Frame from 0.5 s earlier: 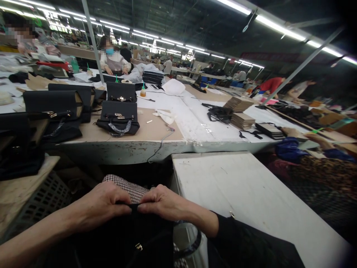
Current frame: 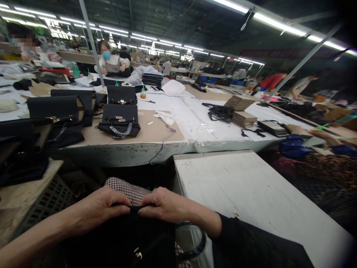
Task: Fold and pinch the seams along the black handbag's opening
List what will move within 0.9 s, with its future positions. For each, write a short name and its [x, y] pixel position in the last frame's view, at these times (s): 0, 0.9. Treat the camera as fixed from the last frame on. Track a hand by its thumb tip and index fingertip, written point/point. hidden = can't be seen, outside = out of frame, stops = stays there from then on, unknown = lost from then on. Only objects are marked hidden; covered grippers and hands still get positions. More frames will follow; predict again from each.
black handbag with gold clasp: [124, 242] [116, 254]
left hand: [130, 210]/[131, 218] [71, 223]/[77, 184]
right hand: [141, 216]/[141, 218] [129, 208]/[132, 214]

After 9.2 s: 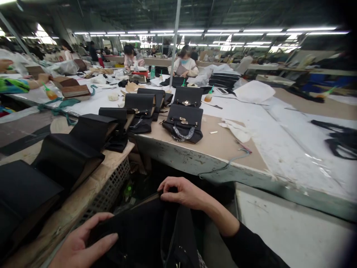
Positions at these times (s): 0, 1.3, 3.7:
right hand: [162, 199]/[167, 199] [176, 227]/[177, 225] [168, 200]/[173, 204]

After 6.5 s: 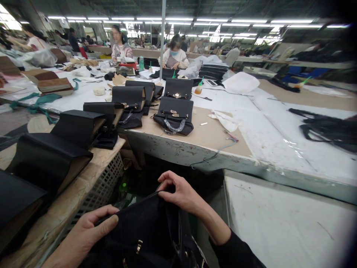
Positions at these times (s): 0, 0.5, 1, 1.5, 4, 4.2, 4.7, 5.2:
black handbag with gold clasp: [144, 232] [143, 234] [144, 236] [147, 236] [182, 230] [188, 227] [209, 235] [203, 230]
left hand: [122, 213]/[122, 217] [124, 214]/[115, 226] [124, 217]/[127, 212] [148, 205]/[138, 215] unknown
right hand: [162, 195]/[160, 183] [161, 195]/[159, 185] [153, 201]/[152, 200] [155, 201]/[155, 200] outside/[226, 228] [259, 267]/[231, 233] [256, 263]/[234, 239] [250, 256]/[237, 236]

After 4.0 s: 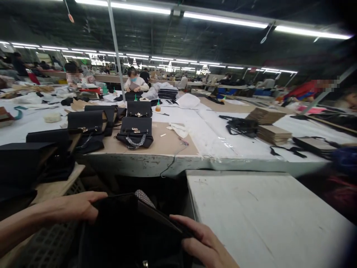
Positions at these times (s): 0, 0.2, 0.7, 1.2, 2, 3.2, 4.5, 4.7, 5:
black handbag with gold clasp: [133, 234] [138, 228] [155, 227] [152, 226] [153, 229] [146, 233] [135, 229] [133, 220] [131, 206]
right hand: [184, 244]/[170, 217] [189, 236]/[176, 220] [185, 233]/[175, 223] [185, 231]/[180, 220] [183, 220]/[180, 224] [158, 213]/[162, 225] [141, 211]/[131, 209] [140, 212]/[135, 214] [133, 201]/[131, 204]

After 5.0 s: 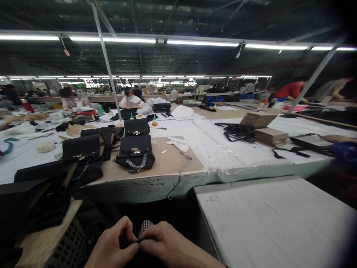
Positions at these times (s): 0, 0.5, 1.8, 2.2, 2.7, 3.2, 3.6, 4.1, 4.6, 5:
black handbag with gold clasp: [141, 258] outside outside outside outside outside outside stops
left hand: [135, 245]/[128, 241] outside outside/[121, 266] outside/[120, 267] [122, 267]/[125, 260] [126, 257]/[121, 267] [126, 255]/[121, 266] [125, 255]/[121, 266] [125, 253]/[119, 265] [125, 251]/[119, 264]
right hand: [143, 250]/[141, 255] [144, 251]/[138, 254] [128, 258]/[123, 256] [129, 260]/[128, 258] [133, 261]/[130, 262] [132, 255]/[134, 251] [137, 255]/[138, 250] [139, 252]/[138, 246] [136, 251]/[134, 241] [135, 248]/[131, 246]

